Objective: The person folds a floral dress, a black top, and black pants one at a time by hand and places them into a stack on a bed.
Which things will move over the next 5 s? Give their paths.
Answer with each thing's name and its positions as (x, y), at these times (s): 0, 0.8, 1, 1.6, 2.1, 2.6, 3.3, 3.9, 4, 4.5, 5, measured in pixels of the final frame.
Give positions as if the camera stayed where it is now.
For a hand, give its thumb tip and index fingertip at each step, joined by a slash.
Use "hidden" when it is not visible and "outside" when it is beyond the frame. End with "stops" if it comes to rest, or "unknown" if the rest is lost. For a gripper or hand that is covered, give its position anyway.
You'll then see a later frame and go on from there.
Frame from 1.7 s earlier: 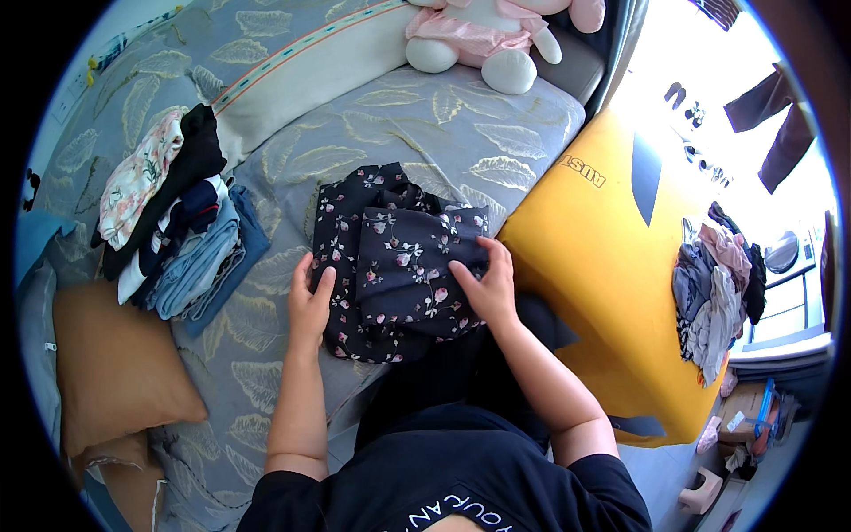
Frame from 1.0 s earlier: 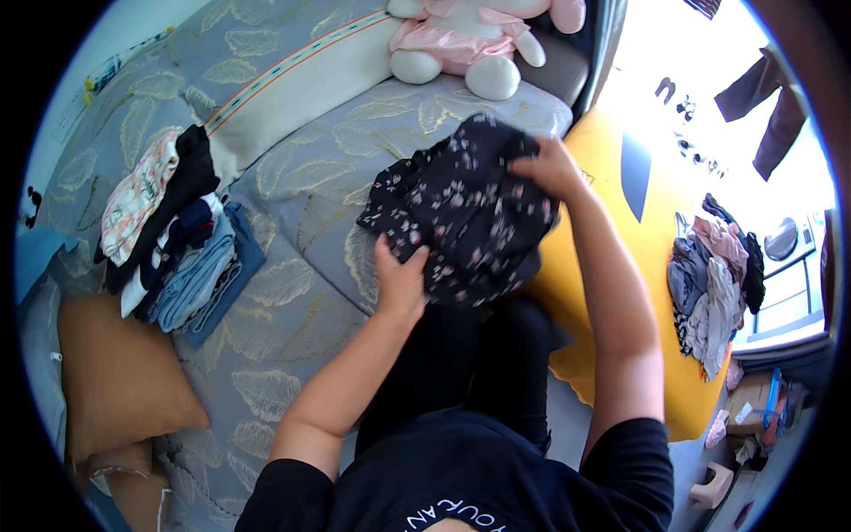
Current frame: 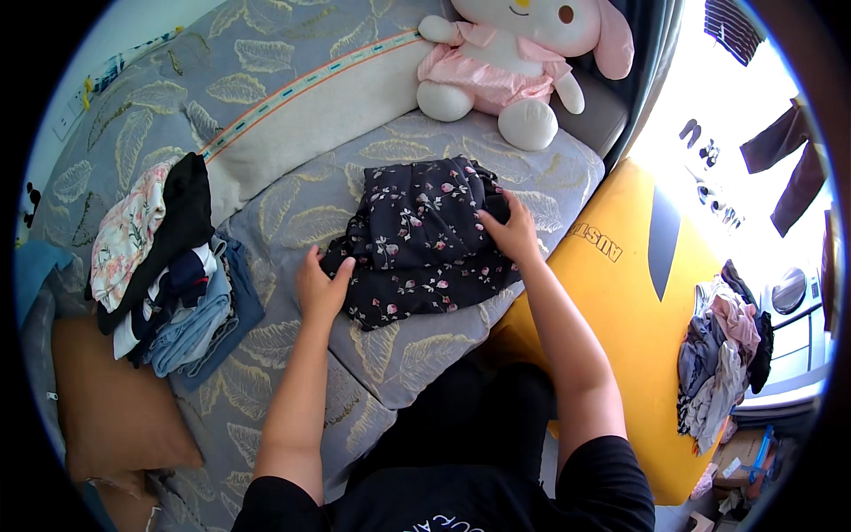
black floral dress: (422, 242) (430, 238) (435, 244) (439, 310) (430, 320) (429, 317) (430, 302) (427, 315) (427, 315) (434, 340) (443, 296)
left hand: (348, 262)/(315, 245) (365, 262)/(359, 252) (378, 272)/(376, 262) (374, 419)/(379, 413) (405, 382)/(392, 344) (419, 271)/(427, 253) (434, 214)/(452, 199) (344, 374)/(390, 349) (351, 362)/(393, 343) (383, 386)/(398, 379) (396, 268)/(393, 274)
right hand: (477, 216)/(500, 190) (483, 228)/(507, 201) (494, 253)/(499, 246) (543, 387)/(542, 380) (484, 384)/(484, 373) (464, 403)/(462, 387) (444, 423)/(439, 417) (481, 392)/(474, 371) (498, 359)/(483, 337) (472, 397)/(456, 371) (496, 270)/(517, 265)

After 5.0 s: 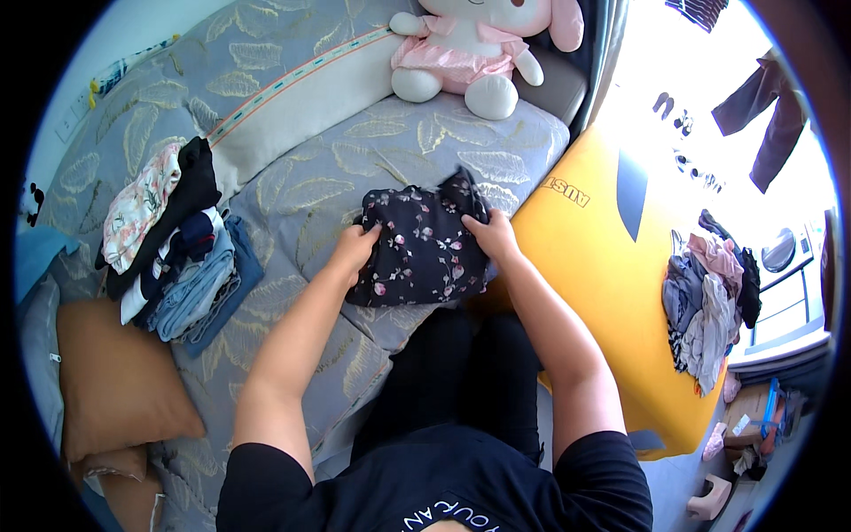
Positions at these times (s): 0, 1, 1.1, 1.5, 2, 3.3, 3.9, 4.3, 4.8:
black floral dress: (420, 245) (322, 295) (252, 259) (130, 183) (155, 191) hidden (144, 191) stops
black lace-trimmed top: (746, 281) (746, 281) (746, 281) (746, 281) (746, 281) (754, 265) (661, 284) (613, 293) (621, 298)
left hand: (376, 224)/(375, 233) (279, 291)/(306, 285) (201, 261)/(229, 254) (98, 184)/(87, 186) (134, 212)/(128, 206) (604, 293)/(608, 266) (606, 273)/(608, 273) (521, 227)/(542, 211) (515, 284)/(527, 236)
right hand: (466, 219)/(486, 215) (337, 271)/(332, 271) (262, 227)/(260, 235) (139, 165)/(147, 130) (216, 243)/(216, 206) (737, 277)/(742, 278) (607, 333)/(611, 326) (558, 342)/(575, 322) (542, 296)/(551, 271)

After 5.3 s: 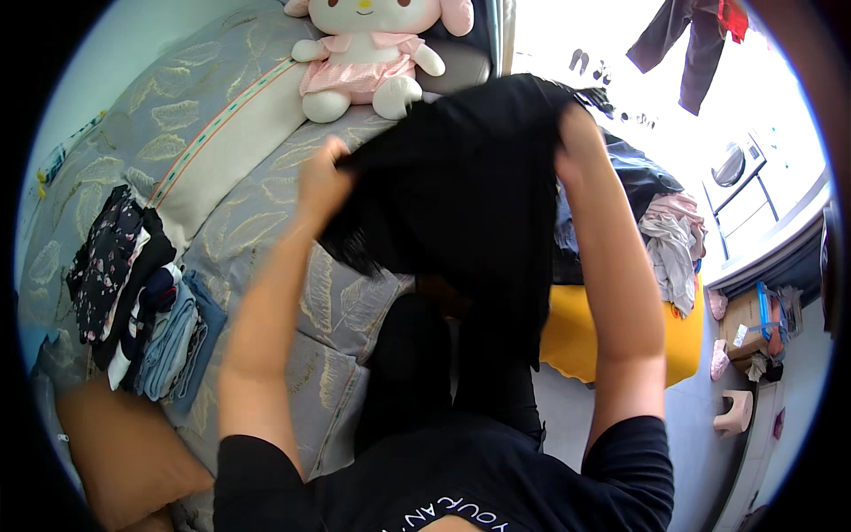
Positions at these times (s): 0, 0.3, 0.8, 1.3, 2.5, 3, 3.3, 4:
black lace-trimmed top: (459, 186) (353, 68) (279, 239) (266, 261) (240, 304) (219, 330) (235, 328) (398, 215)
left hand: (359, 167)/(345, 163) (220, 50)/(208, 39) (308, 339)/(303, 328) (328, 381)/(315, 377) (261, 389)/(260, 370) (271, 376)/(276, 363) (280, 341)/(287, 324) (375, 261)/(370, 253)
right hand: (554, 99)/(534, 89) outside (458, 236)/(450, 231) (489, 242)/(464, 249) (265, 358)/(271, 335) (351, 368)/(332, 337) (334, 365)/(356, 302) (533, 218)/(527, 189)

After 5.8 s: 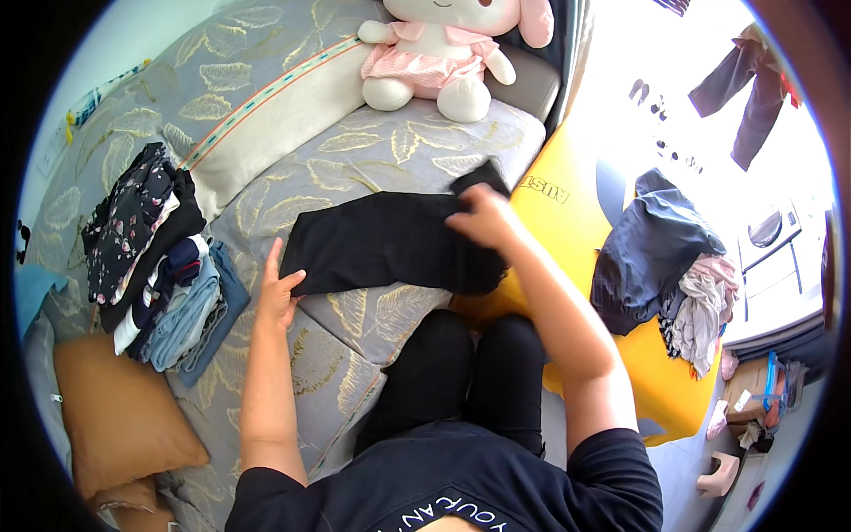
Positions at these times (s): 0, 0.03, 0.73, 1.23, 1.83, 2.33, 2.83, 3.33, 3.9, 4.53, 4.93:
black lace-trimmed top: (396, 242) (392, 242) (385, 241) (481, 246) (444, 233) (436, 246) (438, 246) (434, 238) (436, 247) (443, 235) (435, 240)
left hand: (304, 274)/(288, 242) (304, 275)/(290, 242) (296, 272)/(289, 247) (460, 240)/(467, 200) (369, 218)/(379, 222) (399, 226)/(373, 207) (387, 271)/(415, 260) (394, 234)/(402, 229) (383, 238)/(362, 249) (508, 210)/(491, 202) (390, 252)/(373, 238)
right hand: (453, 220)/(466, 199) (438, 233)/(449, 211) (389, 253)/(401, 237) (572, 248)/(564, 238) (420, 214)/(418, 195) (477, 254)/(475, 247) (473, 287)/(451, 263) (489, 234)/(482, 239) (434, 312)/(430, 300) (460, 262)/(465, 235) (452, 295)/(447, 280)

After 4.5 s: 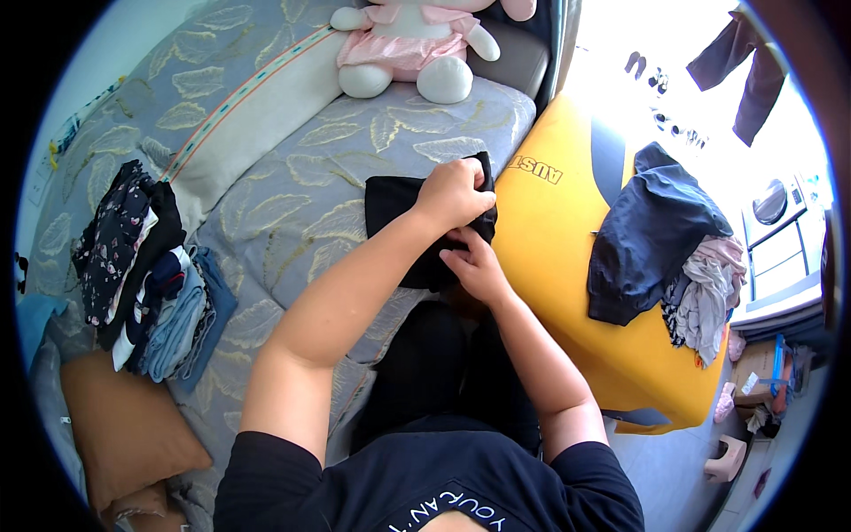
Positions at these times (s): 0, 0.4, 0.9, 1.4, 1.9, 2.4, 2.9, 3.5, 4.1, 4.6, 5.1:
black lace-trimmed top: (419, 229) (415, 232) (415, 232) (404, 243) (298, 325) (89, 222) (109, 243) (108, 235) stops
black pants: (650, 233) (650, 233) (650, 233) (650, 233) (650, 233) (650, 233) (650, 233) (650, 233) (666, 226) (568, 246) (492, 261)
left hand: (488, 197)/(469, 189) (371, 247)/(353, 234) (395, 251)/(362, 217) (374, 237)/(387, 234) (266, 325)/(280, 298) (69, 244)/(65, 242) (126, 263)/(114, 251) (358, 233)/(344, 190) (544, 284)/(541, 264) (468, 266)/(478, 257) (347, 212)/(358, 199)
right hand: (441, 254)/(446, 225) (435, 289)/(430, 273) (437, 196)/(430, 173) (442, 258)/(443, 268) (326, 311)/(333, 283) (91, 222)/(104, 199) (155, 274)/(126, 246) (358, 255)/(349, 200) (623, 269)/(627, 263) (517, 323)/(509, 313) (610, 282)/(608, 262)

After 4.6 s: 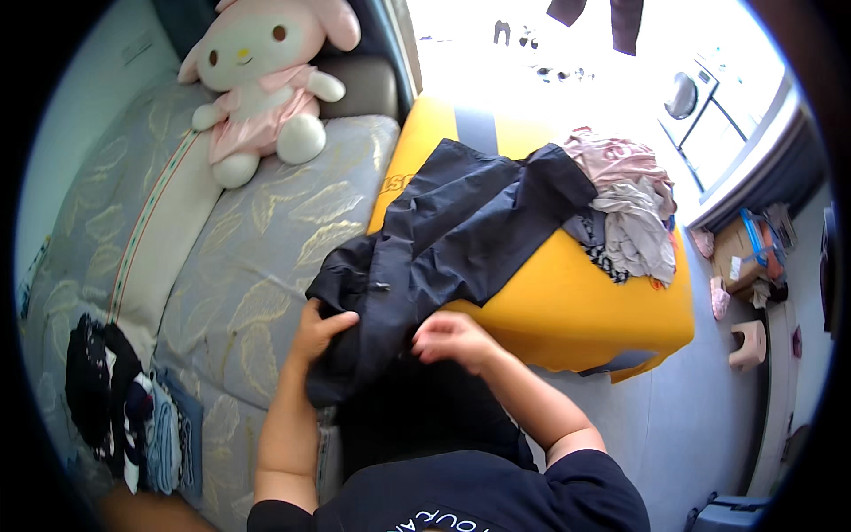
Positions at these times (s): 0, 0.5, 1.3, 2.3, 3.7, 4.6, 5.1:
black pants: (439, 246) (369, 294) (368, 326) (376, 288) (361, 290) (390, 252) (387, 259)
left hand: (350, 307)/(361, 293) (236, 303)/(245, 287) (268, 392)/(255, 371) (232, 362)/(221, 351) (223, 327)/(224, 319) (329, 372)/(319, 345) (329, 359)/(299, 345)
right hand: (423, 338)/(416, 330) (501, 258)/(493, 240) (508, 345)/(498, 345) (487, 223)/(498, 211) (528, 254)/(528, 244) (350, 284)/(322, 281) (356, 274)/(348, 266)

